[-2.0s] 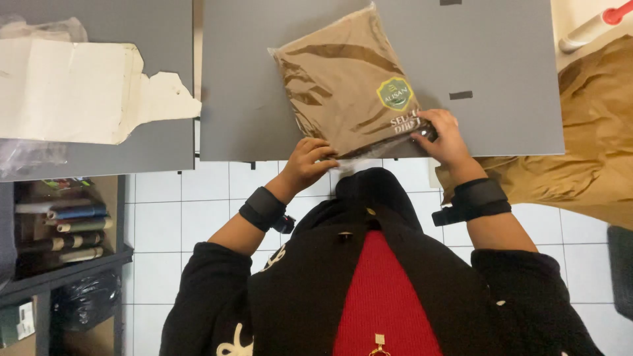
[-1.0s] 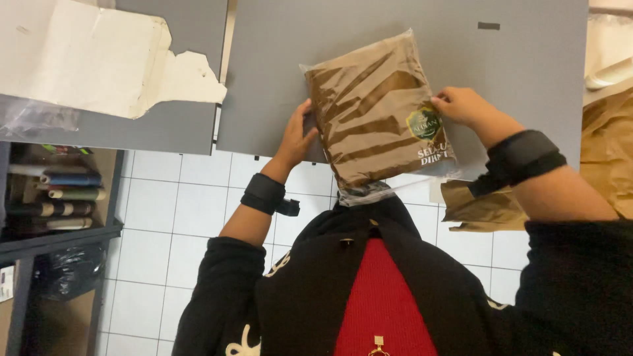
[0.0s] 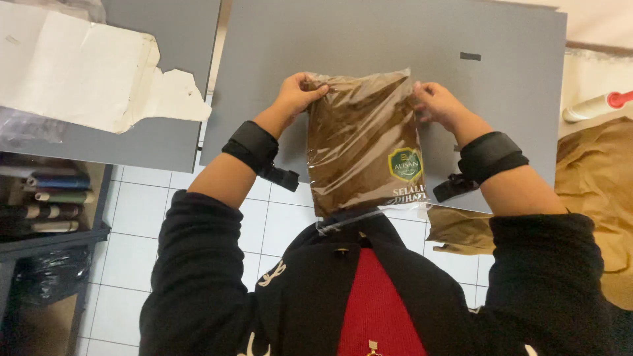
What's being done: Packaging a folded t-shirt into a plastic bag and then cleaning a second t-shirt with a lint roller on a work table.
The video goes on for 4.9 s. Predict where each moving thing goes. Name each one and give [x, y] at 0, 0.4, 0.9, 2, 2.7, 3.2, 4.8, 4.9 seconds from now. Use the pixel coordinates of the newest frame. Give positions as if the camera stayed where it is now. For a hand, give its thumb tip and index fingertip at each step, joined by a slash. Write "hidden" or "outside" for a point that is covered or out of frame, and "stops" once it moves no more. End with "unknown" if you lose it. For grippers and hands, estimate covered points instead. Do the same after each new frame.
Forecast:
folded brown t-shirt in clear plastic bag: [364, 146] [363, 149] [360, 164] [391, 194] [410, 157] [387, 194] [397, 154] [389, 135]
left hand: [326, 87]/[321, 83] [324, 86]/[315, 87] [298, 116]/[296, 90] [301, 152]/[312, 148] [305, 124]/[314, 117] [296, 145]/[297, 137] [407, 208]/[410, 202] [385, 230]/[397, 222]
right hand: [414, 85]/[415, 91] [411, 85]/[410, 92] [415, 137]/[423, 110] [515, 191]/[507, 172] [562, 156]/[544, 147] [514, 186]/[514, 175] [350, 106]/[347, 107] [342, 158]/[326, 160]

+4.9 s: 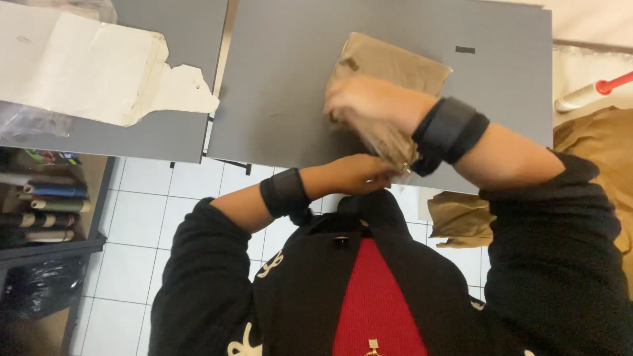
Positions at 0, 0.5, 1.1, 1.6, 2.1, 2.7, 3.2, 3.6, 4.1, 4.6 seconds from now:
folded brown t-shirt in clear plastic bag: [391, 84] [378, 86] [365, 98] [360, 98] [359, 98] [358, 103] [344, 85] [298, 69] outside outside
left hand: [388, 185]/[400, 177] [299, 164]/[321, 139] [307, 175]/[309, 169] [307, 159]/[306, 159] [304, 152]/[295, 144] [312, 143]/[307, 144] [344, 98]/[337, 104] [321, 89]/[324, 83] [158, 135]/[155, 126] [140, 126]/[138, 122]
right hand: [345, 110]/[329, 112] [404, 191]/[386, 164] [411, 184]/[408, 176] [412, 164]/[411, 169] [405, 160]/[429, 144] [417, 155]/[435, 140] [366, 150]/[377, 125] [387, 97]/[387, 72] outside outside

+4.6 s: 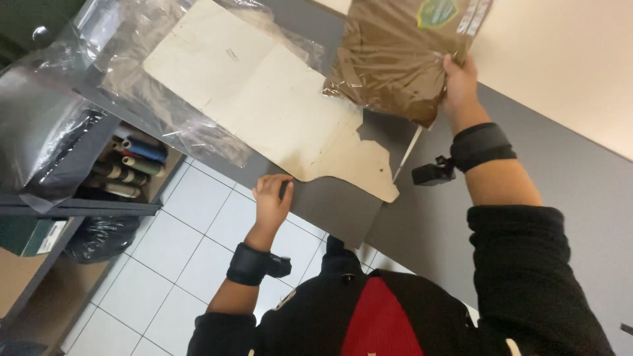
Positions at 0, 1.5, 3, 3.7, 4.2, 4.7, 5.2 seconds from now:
folded brown t-shirt in clear plastic bag: [401, 51] [381, 68] [339, 30] stops
left hand: [290, 184]/[289, 179] [287, 180]/[284, 171] [396, 246]/[404, 242] [489, 308]/[520, 311] [486, 326]/[510, 311] [480, 318]/[495, 314] outside/[494, 351]
right hand: [447, 56]/[451, 44] [414, 82]/[439, 64] outside outside outside outside outside

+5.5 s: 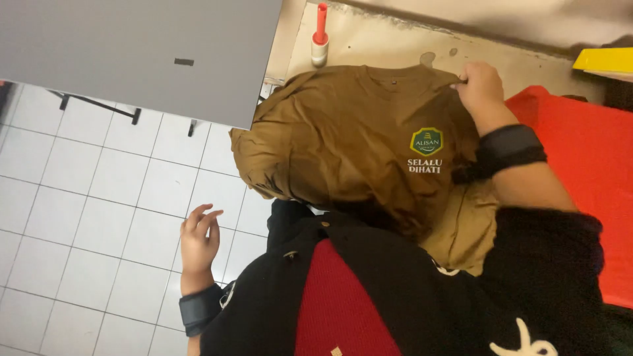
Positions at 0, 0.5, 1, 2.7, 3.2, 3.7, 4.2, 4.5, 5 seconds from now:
brown long-sleeved t-shirt: [371, 148] [364, 239] [313, 244] [199, 62] [222, 119] [225, 139] [234, 127] [246, 125] [261, 102]
left hand: [215, 222]/[221, 213] [266, 207]/[246, 176] [177, 202]/[179, 187] outside [128, 195]/[149, 164] [71, 144]/[68, 137] [155, 194]/[157, 167] [145, 187]/[144, 158] [152, 170]/[147, 143]
right hand: [453, 89]/[463, 83] [550, 301]/[555, 284] [440, 267]/[454, 252] outside [322, 188]/[339, 163] [425, 209]/[434, 211] [320, 205]/[338, 188] [389, 209]/[393, 210] [451, 163]/[467, 135]

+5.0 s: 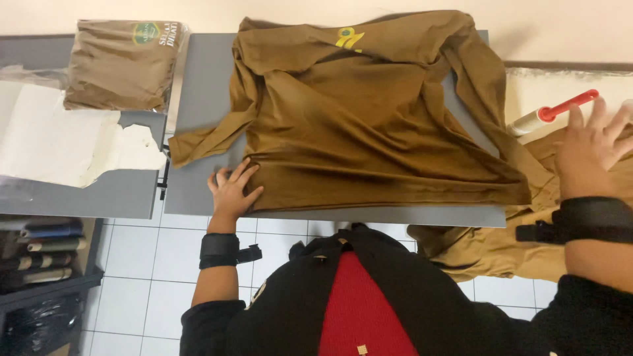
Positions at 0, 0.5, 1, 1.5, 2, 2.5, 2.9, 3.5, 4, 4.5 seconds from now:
brown long-sleeved t-shirt: [351, 119] [344, 132] [350, 134] [363, 128] [356, 126] [353, 136] [360, 137] [357, 129] [356, 133] [360, 139]
lint roller with red handle: [544, 117] [552, 122] [467, 194] [373, 195] [487, 192] [448, 196] [363, 204] [411, 185] [502, 199] [441, 197]
left hand: [261, 192]/[256, 169] [241, 205]/[238, 181] [258, 217]/[256, 184] [279, 208]/[277, 165] [277, 206]/[274, 167] [276, 212]/[267, 166] [276, 211]/[264, 164] [278, 207]/[262, 162] [272, 189]/[259, 168] [276, 176]/[261, 170]
right hand: [557, 147]/[571, 116] [566, 149]/[580, 149] [475, 218]/[486, 216] [390, 221]/[391, 204] [466, 217]/[480, 211] [429, 225]/[442, 208] [375, 235]/[376, 214] [411, 217]/[422, 200] [486, 218]/[504, 208] [443, 226]/[453, 210]

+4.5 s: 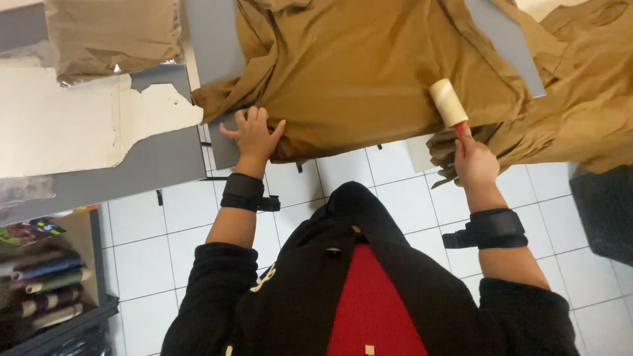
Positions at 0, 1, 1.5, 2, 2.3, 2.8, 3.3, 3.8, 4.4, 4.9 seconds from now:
brown long-sleeved t-shirt: [366, 64] [377, 62] [376, 58] [380, 60] [376, 62] [373, 67] [372, 62] [366, 67] [368, 54] [355, 54]
lint roller with red handle: [455, 114] [508, 101] [511, 102] [386, 119] [437, 91] [373, 110] [407, 88] [407, 93] [401, 67] [496, 49]
left hand: [283, 123]/[266, 119] [283, 124]/[265, 115] [284, 122]/[266, 114] [285, 128]/[271, 108] [285, 129]/[271, 108] [287, 130]/[272, 109] [292, 132]/[276, 108] [292, 135]/[277, 110] [285, 144]/[267, 108] [265, 170]/[245, 129]
right hand: [462, 142]/[470, 124] [496, 129]/[515, 112] [497, 129]/[517, 112] [404, 141]/[405, 123] [428, 120]/[437, 101] [381, 138]/[383, 118] [409, 117]/[418, 95] [408, 120]/[416, 100] [408, 99]/[413, 80] [490, 83]/[514, 61]

